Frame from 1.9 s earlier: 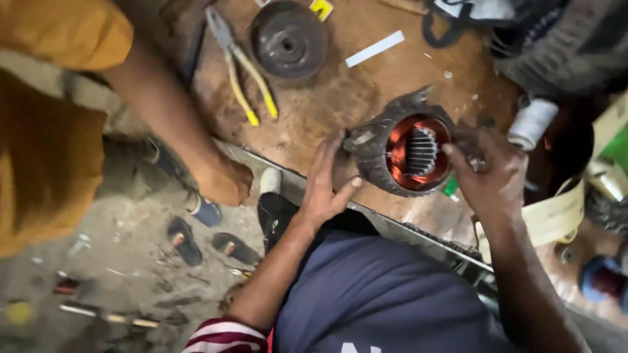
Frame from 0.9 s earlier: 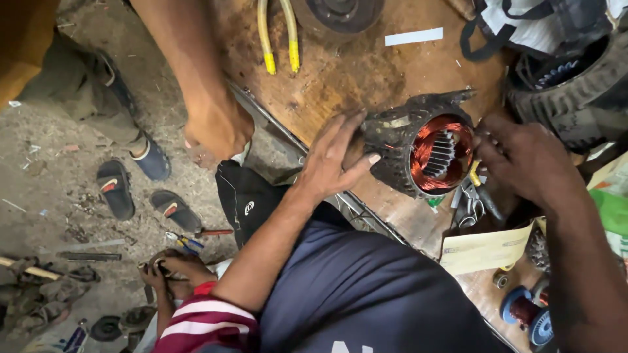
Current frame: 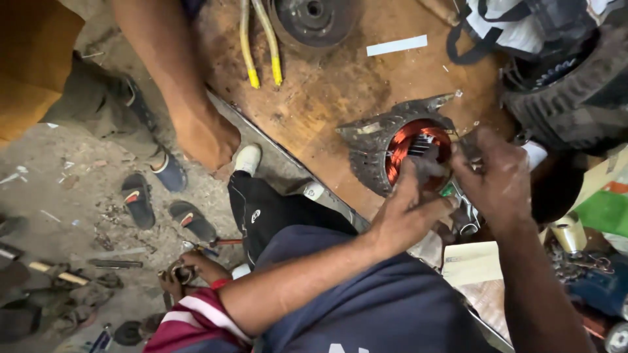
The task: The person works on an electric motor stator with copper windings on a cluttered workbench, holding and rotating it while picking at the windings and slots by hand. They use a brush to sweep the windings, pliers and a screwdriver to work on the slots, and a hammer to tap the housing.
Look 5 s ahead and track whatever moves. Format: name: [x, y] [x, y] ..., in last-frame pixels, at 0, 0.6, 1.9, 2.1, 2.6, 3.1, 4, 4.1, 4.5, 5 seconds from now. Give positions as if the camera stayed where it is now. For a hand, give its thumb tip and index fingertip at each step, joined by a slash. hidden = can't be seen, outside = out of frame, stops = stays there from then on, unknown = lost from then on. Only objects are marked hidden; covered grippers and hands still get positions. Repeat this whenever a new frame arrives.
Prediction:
motor stator with copper windings: [407, 152] [401, 154] [401, 156] [397, 155] [401, 156] [403, 168] [403, 168] [406, 169] [392, 156] [391, 154]
green-handled screwdriver: [448, 188] [448, 188] [448, 188] [448, 188] [448, 188] [448, 188] [448, 188] [448, 188] [448, 188] [427, 250]
small tan insulation paper piece: [457, 145] [458, 156] [445, 152] [439, 155] [449, 163] [449, 166] hidden hidden hidden hidden
left hand: [455, 201]/[441, 174] [435, 184]/[436, 163] [440, 194]/[428, 150] [436, 189]/[426, 147] [439, 193]/[426, 148] [403, 198]/[390, 151] [433, 179]/[426, 127] [437, 220]/[452, 183] [413, 201]/[422, 195] [412, 206]/[427, 194]
right hand: [454, 148]/[469, 148] [460, 160]/[473, 154] [452, 161]/[458, 151] [444, 173]/[460, 154] [462, 168]/[470, 167] [504, 135]/[479, 110] [444, 230]/[457, 214] [447, 237]/[460, 227] [431, 229]/[453, 220] [415, 267]/[446, 263]

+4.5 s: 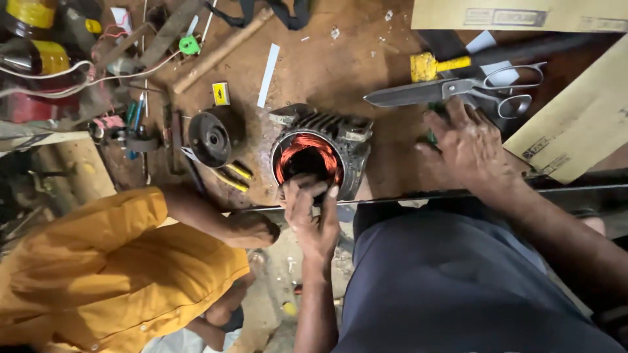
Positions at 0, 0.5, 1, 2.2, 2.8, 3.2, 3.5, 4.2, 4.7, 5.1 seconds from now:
motor stator with copper windings: [316, 157] [313, 158] [313, 157] [310, 155] [325, 150] [332, 141] [322, 139] [318, 138] [311, 154] [318, 160]
green-handled screwdriver: [432, 127] [472, 139] [463, 193] [401, 175] [398, 160] [374, 176] [343, 178] [363, 168] [453, 91] [443, 60]
small tan insulation paper piece: hidden hidden hidden [339, 182] [340, 179] [338, 180] [326, 180] [326, 175] [325, 171] [325, 158]
left hand: [333, 188]/[325, 184] [337, 192]/[325, 180] [336, 192]/[328, 185] [334, 188]/[329, 184] [337, 191]/[324, 185] [333, 184]/[328, 184] [322, 182]/[317, 184] [336, 188]/[315, 179] [345, 188]/[313, 182] [263, 166]/[270, 137]
right hand: [418, 146]/[428, 113] [471, 173]/[493, 137] [498, 224]/[474, 176] [402, 200]/[401, 169] [396, 176]/[396, 149] [383, 211]/[357, 172] [351, 207]/[318, 182] [379, 200]/[348, 174] [473, 104]/[445, 100] [414, 142]/[397, 110]

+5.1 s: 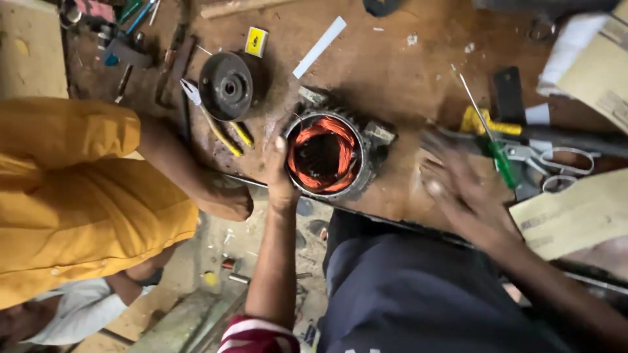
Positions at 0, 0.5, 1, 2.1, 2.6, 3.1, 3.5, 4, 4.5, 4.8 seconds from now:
motor stator with copper windings: [327, 154] [345, 150] [322, 132] [331, 91] [279, 110] [289, 157] [293, 162] [291, 163] [288, 162] [259, 170]
small tan insulation paper piece: [348, 162] [357, 146] [367, 131] [365, 133] [353, 140] [366, 145] [382, 129] [387, 129] [373, 138] [378, 136]
left hand: [279, 137]/[296, 111] [319, 177]/[295, 161] [338, 147]/[335, 97] [334, 137]/[334, 105] [301, 137]/[289, 98] [278, 165]/[252, 154] [282, 166]/[257, 155] [278, 164]/[258, 154] [276, 167]/[260, 152] [274, 190]/[255, 175]
right hand: [432, 184]/[431, 147] [392, 77]/[364, 80] [366, 140]/[379, 109] [367, 123]/[374, 111] [353, 120]/[354, 107] [389, 106]/[391, 109] [408, 80]/[412, 86] [410, 65]/[409, 69] [398, 77]/[405, 82] [406, 75]/[411, 78]

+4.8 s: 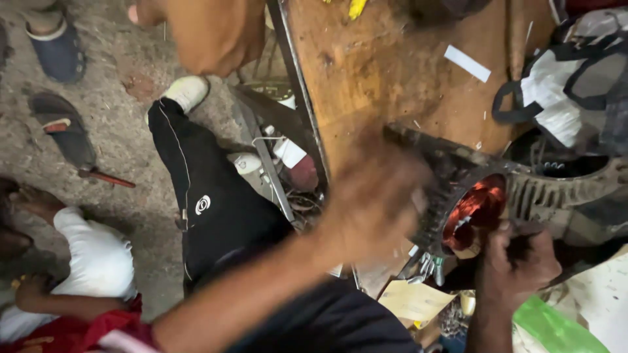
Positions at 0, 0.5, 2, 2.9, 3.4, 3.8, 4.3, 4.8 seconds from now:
motor stator with copper windings: [456, 194] [446, 192] [498, 229] [503, 253] [494, 243] [456, 204] [442, 199] [431, 194]
small tan insulation paper piece: [469, 241] hidden [462, 245] [429, 262] [452, 274] [414, 249] [394, 247] [394, 256]
left hand: [416, 205]/[425, 175] [491, 288]/[465, 218] [464, 243]/[464, 219] [472, 280]/[448, 264] [424, 286]/[456, 267] [400, 252]/[428, 238] [401, 240]/[413, 231] [401, 241]/[405, 241]
right hand: [506, 229]/[505, 233] [507, 225]/[511, 225] [453, 252]/[477, 251] [413, 289]/[427, 278] [465, 282]/[497, 271] [439, 238]/[438, 220] [431, 229]/[445, 217] [427, 226]/[442, 210]

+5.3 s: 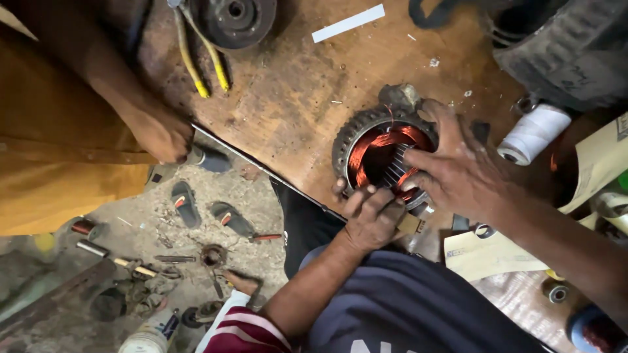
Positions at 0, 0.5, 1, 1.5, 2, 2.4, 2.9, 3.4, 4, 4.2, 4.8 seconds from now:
motor stator with copper windings: [387, 159] [386, 152] [391, 153] [390, 152] [391, 151] [391, 150] [390, 148] [397, 147] [401, 149] stops
small tan insulation paper piece: [410, 225] [403, 211] [411, 203] [414, 204] [417, 205] [416, 201] [417, 198] [424, 193] [427, 183] stops
left hand: [402, 202]/[402, 206] [411, 211]/[399, 191] [411, 207]/[400, 194] [408, 209]/[402, 195] [411, 209]/[404, 194] [412, 208]/[404, 193] [413, 206]/[403, 191] [414, 208]/[400, 190] [403, 207]/[407, 195] [405, 206]/[408, 197] [409, 213]/[410, 193]
right hand: [415, 184]/[408, 161] [419, 187]/[414, 150] [426, 202]/[424, 175] [438, 199]/[420, 174] [428, 195]/[418, 176] [433, 195]/[422, 171] [437, 193]/[417, 174] [440, 212]/[447, 188] [450, 180]/[446, 172] [446, 182]/[445, 170] [443, 183]/[445, 170]

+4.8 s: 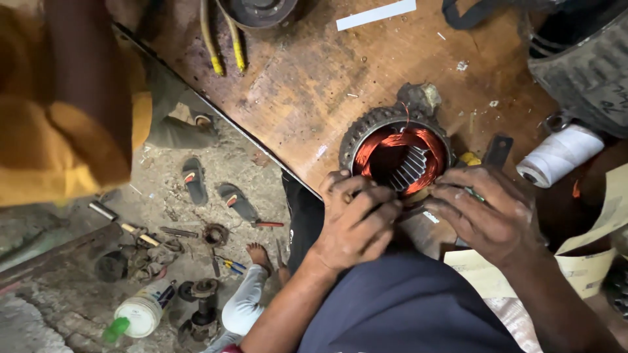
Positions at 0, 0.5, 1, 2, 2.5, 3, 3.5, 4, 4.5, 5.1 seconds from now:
motor stator with copper windings: [396, 157] [401, 159] [398, 158] [387, 159] [386, 163] [394, 165] [393, 157] [406, 154] [400, 143] [403, 148]
yellow hammer with black handle: [500, 194] [500, 194] [500, 194] [500, 194] [500, 194] [500, 200] [529, 191] [592, 187] outside [570, 186]
left hand: [393, 224]/[397, 205] [380, 194]/[341, 146] [378, 215]/[383, 204] [393, 220]/[383, 192] [388, 219]/[380, 197] [413, 230]/[400, 186] [417, 215]/[403, 179] [430, 220]/[414, 177] [428, 209]/[395, 151] [429, 212]/[400, 157]
right hand: [435, 199]/[439, 187] [433, 200]/[440, 186] [429, 199]/[432, 182] [380, 223]/[395, 180] [384, 215]/[397, 196] [508, 215]/[520, 195] [532, 204]/[532, 188] [624, 225]/[601, 179] [599, 214]/[534, 164] outside/[607, 160]

